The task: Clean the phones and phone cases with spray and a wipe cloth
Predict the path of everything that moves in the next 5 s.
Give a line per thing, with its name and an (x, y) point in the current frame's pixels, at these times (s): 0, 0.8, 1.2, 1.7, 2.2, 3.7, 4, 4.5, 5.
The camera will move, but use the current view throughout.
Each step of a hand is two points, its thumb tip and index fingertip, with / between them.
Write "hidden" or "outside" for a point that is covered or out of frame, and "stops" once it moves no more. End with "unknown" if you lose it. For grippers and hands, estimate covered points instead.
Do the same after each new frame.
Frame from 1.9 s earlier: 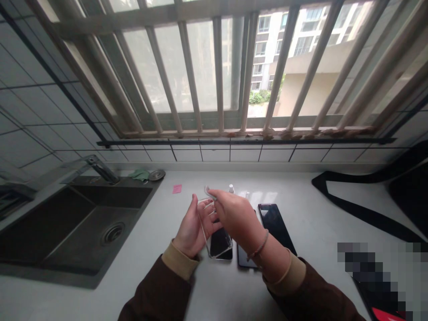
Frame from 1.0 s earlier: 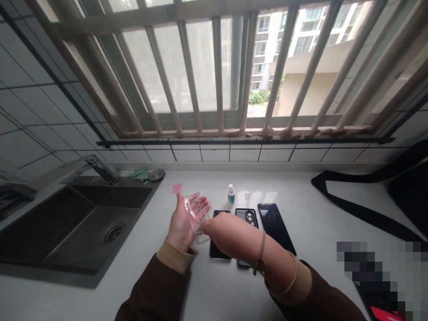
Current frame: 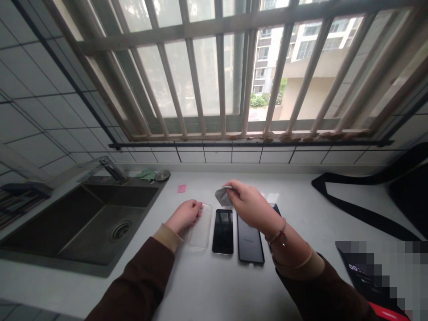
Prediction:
clear phone case: (199, 227) (196, 229) (188, 223) stops
grey wipe cloth: (223, 195) (227, 195) (229, 193) (229, 198) (220, 222) (209, 197) (206, 218) (250, 212) (224, 213)
lilac phone with black screen: (223, 232) (223, 232) (223, 232) (226, 228) (224, 211) (218, 223) (209, 212) (217, 223) (219, 229)
left hand: (204, 204)/(201, 209) (204, 212)/(198, 206) (224, 270)/(236, 212) (224, 257)/(236, 209) (221, 243)/(228, 190) (210, 197)/(223, 194) (202, 196)/(217, 198) (214, 197)/(232, 202) (219, 200)/(237, 205)
right hand: (229, 191)/(222, 193) (233, 190)/(225, 191) (235, 188)/(227, 189) (233, 192)/(226, 195) (221, 215)/(217, 220) (217, 211)/(206, 200) (210, 242)/(198, 226) (254, 206)/(243, 204) (237, 233)/(217, 220)

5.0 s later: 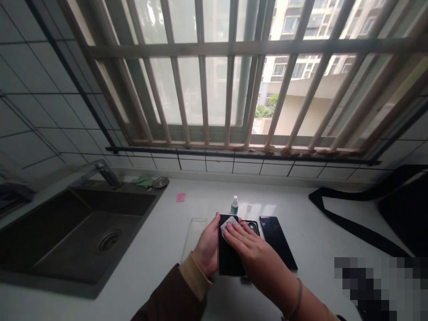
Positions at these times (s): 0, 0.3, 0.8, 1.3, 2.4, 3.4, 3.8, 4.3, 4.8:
grey wipe cloth: (229, 226) (226, 258) (226, 222) (223, 250) (234, 240) (234, 241) (231, 254) (228, 255) (263, 224)
lilac phone with black screen: (231, 246) (229, 242) (232, 250) (226, 238) (223, 235) (218, 237) (211, 231) (209, 231) (221, 240)
left hand: (223, 213)/(241, 218) (220, 213)/(233, 212) (224, 215)/(238, 212) (218, 212)/(226, 206) (212, 213)/(230, 212) (198, 211)/(214, 210) (191, 214)/(200, 207) (196, 215)/(199, 206) (204, 209)/(223, 216)
right hand: (242, 248)/(222, 234) (239, 292)/(220, 270) (226, 257)/(222, 223) outside/(218, 265) (238, 269)/(234, 238) (236, 250)/(233, 235) (241, 246)/(228, 240) (229, 258)/(230, 249) (264, 230)/(261, 223)

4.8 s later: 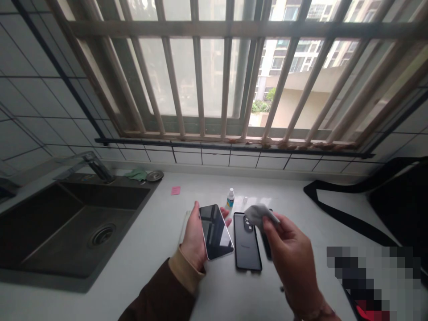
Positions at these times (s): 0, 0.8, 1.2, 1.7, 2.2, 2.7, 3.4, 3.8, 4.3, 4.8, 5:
grey wipe cloth: (259, 216) (232, 222) (243, 217) (231, 218) (236, 220) (247, 212) (235, 213) (225, 224) (225, 221) (222, 230) (218, 227)
lilac phone with black screen: (216, 232) (227, 260) (227, 252) (225, 247) (229, 258) (236, 236) (232, 243) (230, 228) (231, 225) (219, 218) (212, 216)
left hand: (199, 202)/(218, 208) (225, 211)/(250, 229) (225, 208)/(250, 228) (219, 206)/(241, 211) (228, 210)/(251, 224) (230, 211)/(249, 214) (226, 210)/(245, 216) (218, 206)/(242, 211) (221, 207)/(243, 210) (219, 206)/(225, 209) (206, 205)/(221, 209)
right hand: (260, 221)/(257, 215) (234, 226)/(228, 222) (245, 216)/(239, 221) (235, 232)/(225, 221) (239, 221)/(233, 221) (251, 211)/(245, 209) (239, 225)/(232, 214) (228, 249)/(221, 239) (227, 245)/(222, 230) (223, 251)/(217, 247) (223, 249)/(217, 249)

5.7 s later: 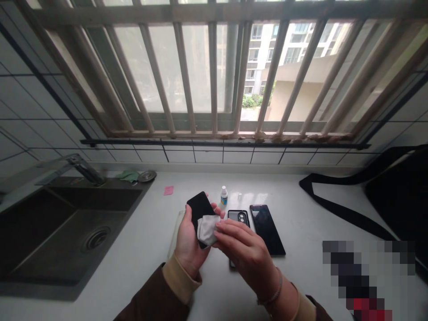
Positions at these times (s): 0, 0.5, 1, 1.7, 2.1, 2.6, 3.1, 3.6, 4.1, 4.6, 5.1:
grey wipe cloth: (208, 229) (212, 224) (211, 223) (216, 225) (222, 230) (229, 235) (229, 236) (231, 234) (237, 231) (228, 250) (225, 261)
lilac phone with black screen: (203, 218) (205, 219) (211, 228) (209, 234) (211, 237) (214, 240) (213, 240) (215, 242) (216, 246) (218, 241) (220, 240)
left hand: (192, 204)/(207, 198) (191, 202)/(208, 194) (206, 207)/(214, 211) (207, 210)/(228, 209) (209, 210)/(230, 211) (215, 212)/(234, 214) (216, 212)/(233, 214) (219, 214)/(239, 215) (223, 216)/(245, 220) (221, 215)/(232, 220) (224, 216)/(238, 221)
right hand: (220, 245)/(211, 235) (223, 235)/(218, 222) (220, 236)/(215, 229) (224, 236)/(217, 225) (234, 225)/(228, 218) (238, 219)/(235, 218) (237, 222)/(232, 221) (235, 221)/(235, 217) (238, 214)/(236, 219) (228, 232)/(227, 232) (224, 245)/(225, 247)

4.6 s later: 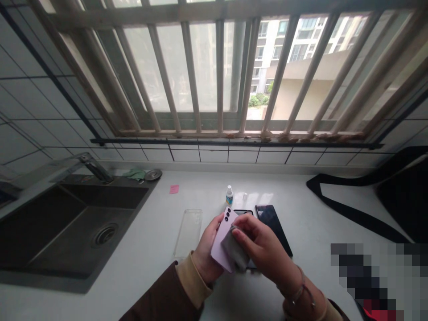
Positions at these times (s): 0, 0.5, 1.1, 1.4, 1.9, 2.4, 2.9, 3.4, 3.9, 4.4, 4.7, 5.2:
grey wipe cloth: (235, 249) (232, 260) (230, 237) (232, 233) (224, 215) (223, 216) (214, 227) (228, 239) (257, 215) (257, 213) stops
lilac phone with black screen: (225, 240) (227, 239) (226, 243) (227, 248) (223, 237) (219, 232) (217, 228) (210, 223) (224, 237) (225, 237) (224, 239) (222, 240)
left hand: (228, 214)/(239, 219) (230, 215)/(244, 221) (229, 215)/(241, 219) (231, 217)/(241, 224) (221, 211)/(238, 209) (218, 208)/(238, 207) (213, 208)/(231, 211) (209, 200)/(218, 208) (232, 217)/(222, 217) (229, 217)/(221, 213) (231, 214)/(221, 214) (227, 217)/(214, 214)
right hand: (235, 231)/(233, 231) (232, 244)/(232, 247) (232, 234)/(232, 236) (228, 235)/(230, 236) (224, 243)/(218, 221) (216, 261)/(215, 221) (210, 279)/(206, 236) (237, 239)/(228, 227) (264, 216)/(259, 207) (264, 213)/(259, 204) stops

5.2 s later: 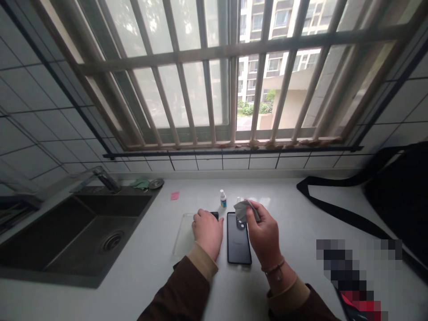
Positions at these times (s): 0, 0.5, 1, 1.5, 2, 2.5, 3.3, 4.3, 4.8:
grey wipe cloth: (244, 210) (247, 209) (242, 214) (238, 210) (224, 211) (229, 221) (228, 224) (209, 234) (232, 214)
lilac phone with black screen: (210, 233) (204, 224) stops
black-rimmed translucent phone case: (239, 238) (237, 237) (228, 230) (221, 230) (225, 233) (218, 230) (226, 241) (215, 224) (223, 237)
left hand: (220, 218)/(209, 216) (226, 223)/(227, 225) (220, 209)/(224, 217) (215, 208)/(231, 212) (216, 210)/(231, 209) (212, 208)/(229, 211) (226, 216)/(240, 214) (207, 207)/(224, 210) (221, 213)/(238, 217)
right hand: (249, 209)/(246, 202) (253, 207)/(250, 202) (244, 207)/(243, 205) (243, 207)/(239, 203) (231, 229)/(215, 213) (237, 214)/(230, 208) (237, 224)/(226, 209) (216, 242)/(203, 237) (235, 219)/(229, 208)

